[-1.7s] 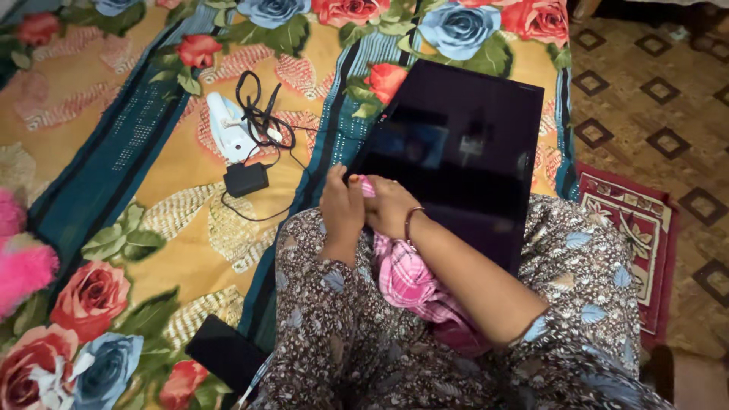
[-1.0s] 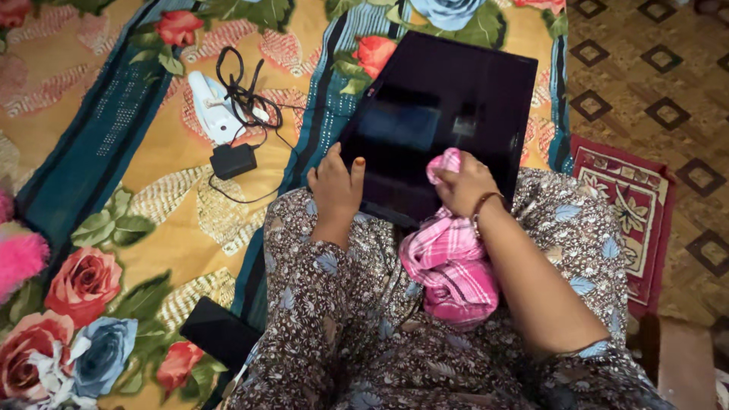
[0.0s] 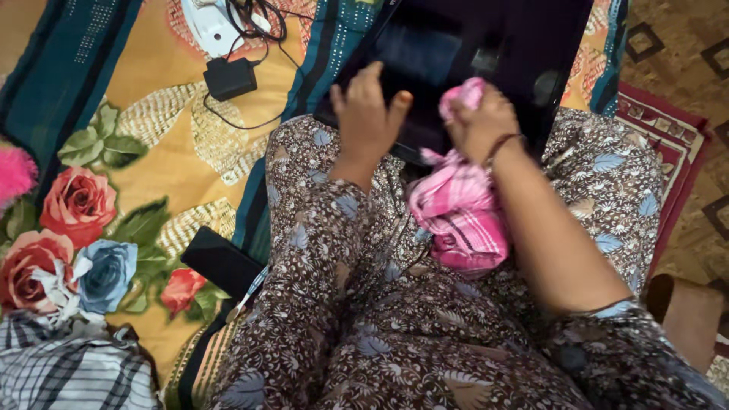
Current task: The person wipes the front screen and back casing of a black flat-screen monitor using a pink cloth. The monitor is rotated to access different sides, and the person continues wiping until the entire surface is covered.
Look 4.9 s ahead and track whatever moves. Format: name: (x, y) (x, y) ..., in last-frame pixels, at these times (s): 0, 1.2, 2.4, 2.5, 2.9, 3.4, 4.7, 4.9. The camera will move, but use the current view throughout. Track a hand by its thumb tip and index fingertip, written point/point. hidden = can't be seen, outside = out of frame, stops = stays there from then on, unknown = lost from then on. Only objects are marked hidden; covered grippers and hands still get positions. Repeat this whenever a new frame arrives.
black flat-screen monitor: (461, 57) (462, 62) (462, 62) (462, 62) (469, 57) (473, 46) (482, 56) (476, 51)
pink plaid cloth: (458, 205) (427, 183) (435, 178) (445, 190) (458, 198) (442, 184) (392, 192) (412, 211)
left hand: (410, 92)/(377, 60) (424, 114)/(405, 72) (445, 103)/(426, 69) (461, 98)/(450, 70) (336, 68)/(329, 65) (318, 64)/(339, 85) (290, 80)/(304, 80) (300, 67)/(306, 68)
right hand: (453, 127)/(452, 105) (632, 83)/(634, 72) (534, 73)/(533, 49) (468, 99)/(464, 92) (463, 111)/(486, 80) (416, 87)/(409, 52) (349, 136)/(325, 108) (393, 165)/(362, 137)

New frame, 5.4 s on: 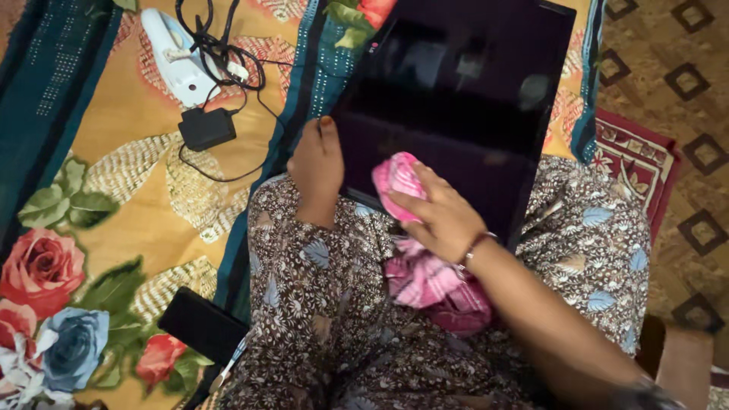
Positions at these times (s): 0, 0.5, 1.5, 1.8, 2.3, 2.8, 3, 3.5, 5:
black flat-screen monitor: (453, 100) (445, 99) (437, 99) (441, 94) (441, 76) (445, 77) (443, 87) (442, 112) (452, 100)
pink plaid cloth: (421, 268) (448, 233) (443, 221) (423, 239) (393, 205) (408, 203) (423, 201) (438, 216) (385, 226)
left hand: (325, 120)/(319, 123) (337, 123)/(313, 124) (345, 135)/(314, 131) (344, 135)/(315, 132) (353, 138)/(315, 127) (343, 125)/(313, 119) (343, 126)/(316, 118) (367, 129)/(338, 112) (357, 155)/(333, 119)
right hand: (407, 225)/(389, 193) (454, 154)/(455, 129) (440, 137)/(445, 109) (393, 177)/(387, 143) (343, 111)/(337, 85) (371, 94)/(373, 66) (411, 95)/(416, 70) (439, 130)/(451, 107) (463, 138)/(459, 128)

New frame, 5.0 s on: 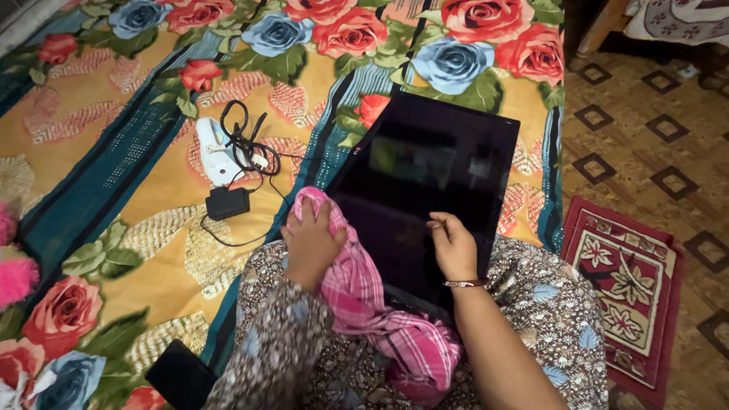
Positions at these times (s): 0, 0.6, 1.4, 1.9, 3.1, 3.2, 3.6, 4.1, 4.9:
pink plaid cloth: (364, 298) (367, 296) (372, 294) (371, 294) (374, 294) (372, 294) (387, 315) (378, 324) (438, 329)
left hand: (345, 231)/(328, 201) (355, 210)/(343, 181) (364, 213)/(351, 183) (357, 213)/(346, 185) (357, 212)/(337, 184) (352, 219)/(332, 192) (380, 258)/(364, 230) (338, 246)/(338, 235) (403, 250)/(396, 226)
right hand: (436, 223)/(434, 215) (435, 227)/(434, 220) (439, 225)/(436, 219) (440, 228)/(437, 220) (441, 226)/(438, 220) (440, 225)/(437, 220) (379, 241)/(378, 229) (348, 270)/(346, 240) (452, 268)/(457, 241)

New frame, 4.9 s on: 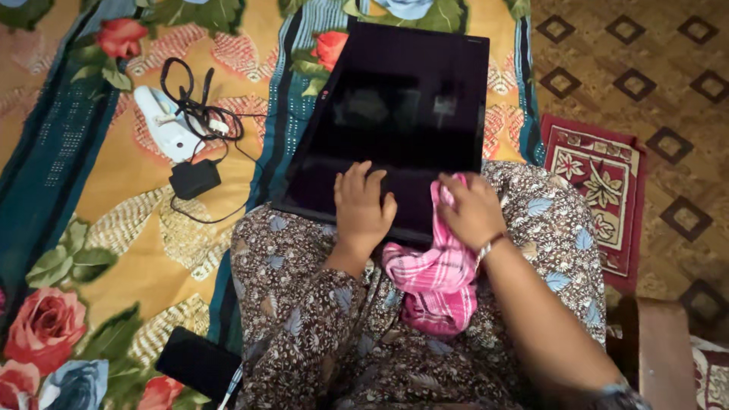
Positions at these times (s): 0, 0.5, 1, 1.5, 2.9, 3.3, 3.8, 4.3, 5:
black flat-screen monitor: (396, 131) (399, 125) (399, 133) (398, 122) (421, 148) (440, 175) (439, 165) (443, 174) (451, 182)
pink plaid cloth: (435, 268) (433, 252) (439, 250) (443, 233) (402, 296) (433, 316) (440, 298) (434, 307) (445, 310)
left hand: (390, 196)/(380, 171) (394, 191)/(372, 162) (334, 156)/(306, 144) (335, 148)/(306, 148) (335, 201)/(331, 196) (386, 252)/(373, 240) (361, 240)/(404, 244) (325, 147)/(330, 157) (318, 138)/(331, 147)
right hand: (442, 205)/(444, 177) (446, 160)/(463, 139) (454, 145)/(468, 122) (428, 111)/(434, 89) (363, 257)/(347, 229) (430, 305)/(400, 278) (391, 306)/(381, 257) (450, 316)/(435, 279) (459, 319)/(445, 290)

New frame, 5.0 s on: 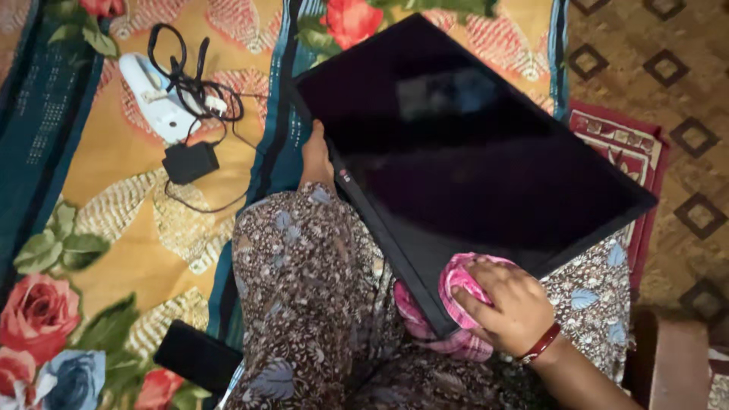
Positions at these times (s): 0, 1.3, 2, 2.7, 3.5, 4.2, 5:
black flat-screen monitor: (461, 169) (448, 98) (449, 70) (465, 75) (473, 94) (480, 109) (471, 110)
pink plaid cloth: (456, 307) (493, 236) (478, 238) (527, 233) (514, 222) (503, 225) (480, 227)
left hand: (316, 117)/(329, 126) (391, 31)/(389, 12) (412, 5)/outside (431, 24)/outside (407, 23)/(371, 19) (394, 80)/(382, 56) (426, 116)/(415, 78)
right hand: (469, 316)/(457, 287) (631, 188)/(672, 150) (466, 112)/(473, 65) (605, 157)/(659, 111) (592, 122)/(629, 71) (585, 164)/(595, 115) (517, 139)/(506, 108)

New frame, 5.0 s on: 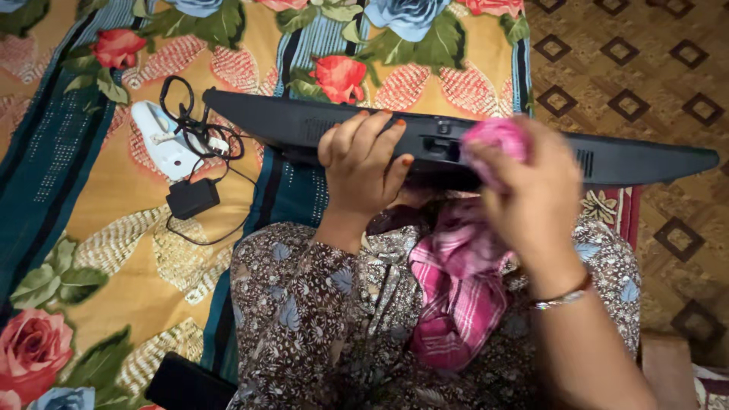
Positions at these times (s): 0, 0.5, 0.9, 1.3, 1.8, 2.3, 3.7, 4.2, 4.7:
black flat-screen monitor: (450, 148) (442, 149) (447, 143) (433, 142) (455, 144) (432, 147) (445, 143) (451, 146) (453, 138)
pink plaid cloth: (465, 253) (451, 258) (475, 251) (451, 256) (494, 258) (449, 283) (461, 269) (498, 249) (480, 275)
left hand: (412, 154)/(400, 122) (424, 148)/(400, 111) (429, 146)/(407, 108) (431, 139)/(410, 97) (431, 145)/(419, 94) (424, 147)/(402, 96) (426, 155)/(407, 97) stops
right hand: (493, 173)/(480, 146) (449, 170)/(443, 124) (533, 179)/(532, 135) (459, 162)/(446, 117) (595, 179)/(596, 127) (457, 162)/(439, 108) (471, 164)/(459, 116) (593, 166)/(592, 124) (516, 156)/(502, 119)

